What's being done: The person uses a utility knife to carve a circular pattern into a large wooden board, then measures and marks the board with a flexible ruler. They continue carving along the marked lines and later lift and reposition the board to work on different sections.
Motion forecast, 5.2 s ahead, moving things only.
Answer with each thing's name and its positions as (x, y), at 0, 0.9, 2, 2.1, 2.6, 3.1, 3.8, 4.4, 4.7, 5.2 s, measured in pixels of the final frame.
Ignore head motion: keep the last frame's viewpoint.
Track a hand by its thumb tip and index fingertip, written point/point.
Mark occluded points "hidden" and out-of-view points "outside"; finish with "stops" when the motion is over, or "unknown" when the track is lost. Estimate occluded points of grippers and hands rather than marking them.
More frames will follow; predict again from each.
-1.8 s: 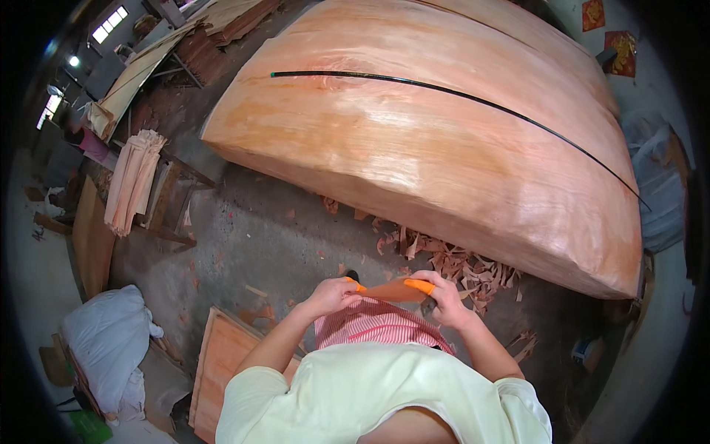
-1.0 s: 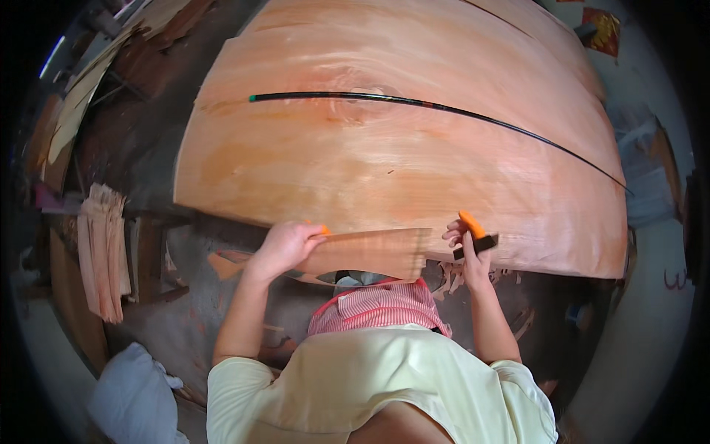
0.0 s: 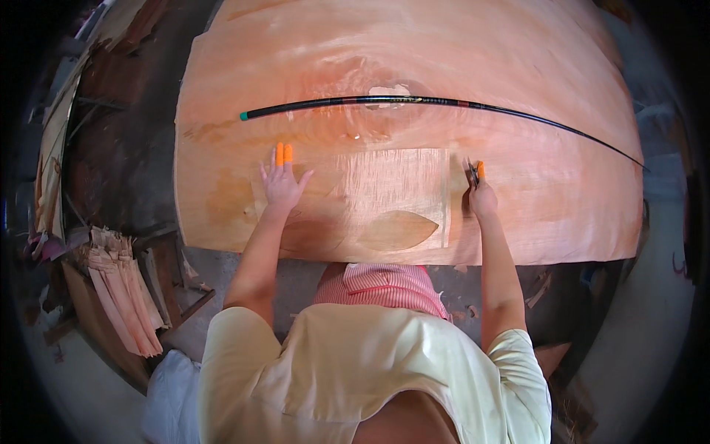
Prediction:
black utility knife: (474, 174) (468, 175) (441, 106) (438, 103) (450, 89) (423, 75) (346, 124) (388, 141) (433, 117) (382, 97)
small veneer piece with leaf-shaped cutouts: (353, 200) (368, 183) (356, 143) (350, 140) (355, 136) (335, 140) (334, 133) (343, 133) (348, 131) (336, 138)
large wood veneer sheet: (408, 111) (409, 91) (386, 78) stops
left hand: (310, 173)/(287, 148) (290, 161)/(279, 138) (329, 110)/(322, 111) (330, 102)/(325, 96) (353, 119)/(349, 100) (354, 118)/(349, 99) (323, 112)/(324, 95) (338, 116)/(325, 95) stops
right hand: (473, 184)/(478, 181) (461, 176)/(465, 177) (429, 113)/(433, 117) (427, 109)/(433, 112) (442, 92)/(442, 89) (414, 81)/(415, 80) (356, 134)/(356, 132) (408, 150)/(406, 146) (455, 109)/(442, 112) (404, 90)/(391, 92)

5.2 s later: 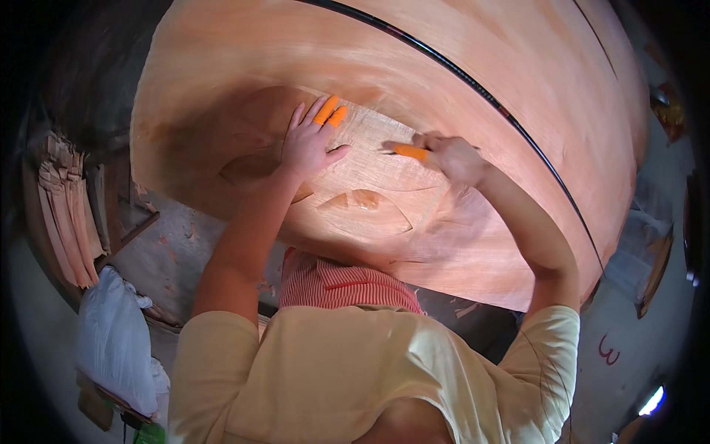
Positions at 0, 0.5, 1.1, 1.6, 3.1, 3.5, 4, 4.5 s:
black utility knife: (404, 152) (374, 128) (427, 146) (427, 206) (370, 274) (372, 320) (371, 337) (525, 362)
small veneer piece with leaf-shaped cutouts: (327, 178) (326, 178) (327, 164) (355, 177) (338, 207) (322, 214) (266, 251) (267, 251)
left hand: (345, 144)/(342, 112) (346, 147)/(342, 112) (391, 161)/(403, 139) (388, 162)/(402, 140) (390, 163)/(402, 151) (364, 198)/(373, 185) (248, 271)/(240, 267) (241, 277)/(238, 261)
right hand: (433, 158)/(417, 153) (402, 131)/(395, 127) (442, 164)/(440, 157) (426, 229)/(431, 217) (370, 277)/(377, 264) (368, 314)/(373, 310) (360, 335)/(370, 330) (523, 352)/(532, 348)

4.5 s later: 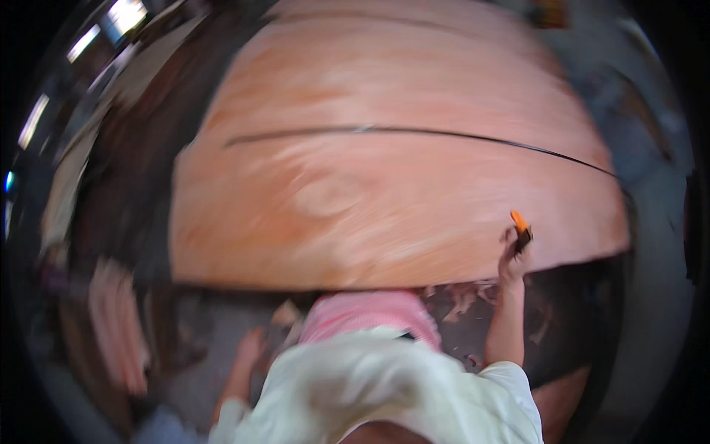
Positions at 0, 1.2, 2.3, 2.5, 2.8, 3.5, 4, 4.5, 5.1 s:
black utility knife: (522, 239) (634, 112) (469, 220) (422, 250) (476, 252) (511, 245) (426, 236) (390, 234) (377, 213)
white tape strip: hidden hidden (486, 106) (450, 146) (487, 209) (492, 211) (439, 230) (374, 236) (357, 224)
left hand: (270, 344)/(265, 333) (339, 301)/(337, 297) (423, 231)/(422, 199) (477, 228)/(481, 215) (484, 232)/(488, 230) (496, 212)/(500, 210) (414, 237)/(414, 236) (358, 223)/(353, 207) (359, 227)/(359, 205)
right hand: (507, 231)/(509, 220) (644, 83)/(637, 82) (459, 212)/(449, 216) (412, 251)/(406, 253) (460, 246)/(454, 240) (494, 234)/(485, 234) (417, 241)/(421, 219) (378, 240)/(379, 249) (366, 211)/(365, 216)

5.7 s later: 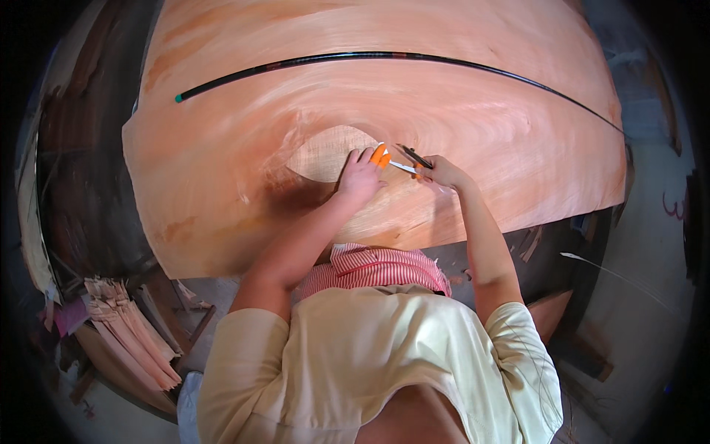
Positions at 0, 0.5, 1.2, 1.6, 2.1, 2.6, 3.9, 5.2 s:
black utility knife: (417, 158) (393, 124) (337, 134) (375, 177) (374, 179) (331, 155) (448, 211) (426, 225)
white tape strip: (402, 168) (383, 145) (338, 142) (362, 183) (368, 186) (318, 168) (429, 201) (420, 231)
left hand: (385, 185)/(383, 159) (351, 173)/(347, 153) (324, 159)/(322, 155) (330, 178)/(336, 161) (351, 205)/(349, 187) (317, 199)/(307, 175) (319, 183)/(316, 165) (400, 251)/(413, 226)
right hand: (417, 171)/(418, 176) (385, 139)/(389, 144) (349, 146)/(355, 149) (361, 180)/(361, 185) (381, 188)/(384, 190) (325, 169)/(329, 175) (435, 211)/(432, 211) (427, 236)/(431, 235)

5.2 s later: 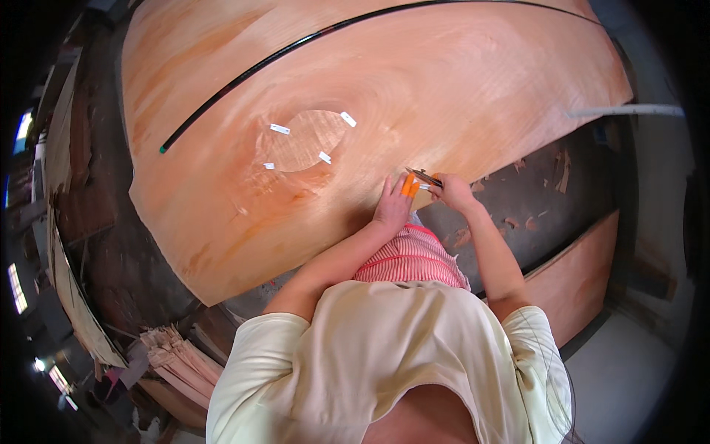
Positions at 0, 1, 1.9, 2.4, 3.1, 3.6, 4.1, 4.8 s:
black utility knife: (427, 179) (474, 204) (553, 222) (598, 221) (632, 177) (641, 131) (628, 84) (614, 60)
white tape strip: (423, 186) (460, 192) (555, 208) (599, 209) (631, 168) (638, 122) (624, 81) (614, 61)
left hand: (410, 214)/(414, 184) (303, 163)/(286, 142) (517, 187)/(517, 167) (592, 170)/(592, 161) (623, 134)/(620, 128) (619, 88)/(616, 78) (622, 83)/(620, 75) (620, 79)/(618, 74)
right hand: (432, 189)/(437, 187) (463, 199)/(461, 201) (554, 213)/(551, 214) (599, 212)/(595, 210) (631, 170)/(629, 170) (639, 126)/(638, 127) (626, 84)/(624, 86) (616, 65)/(615, 64)

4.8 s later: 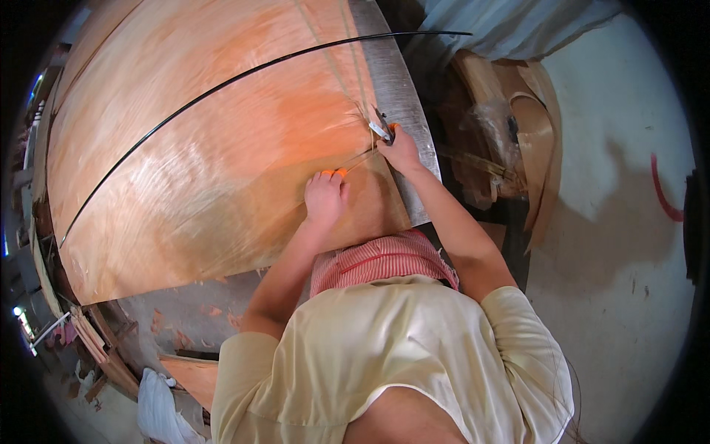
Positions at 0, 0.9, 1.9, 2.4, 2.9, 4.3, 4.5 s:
black utility knife: (385, 125) (388, 143) (383, 143) (385, 143) (392, 139) (391, 128) (391, 130)
left hand: (347, 186)/(341, 175) (347, 175)/(345, 174) (349, 177)/(346, 173) (348, 176)/(346, 174) (349, 177)/(346, 173) (354, 188)/(350, 165) (356, 188)/(351, 163)
right hand: (379, 140)/(387, 136) (399, 146)/(404, 138) (398, 136)/(408, 132) (399, 137)/(408, 134) (405, 135)/(411, 130) (381, 143)/(390, 137) (380, 143)/(389, 137)

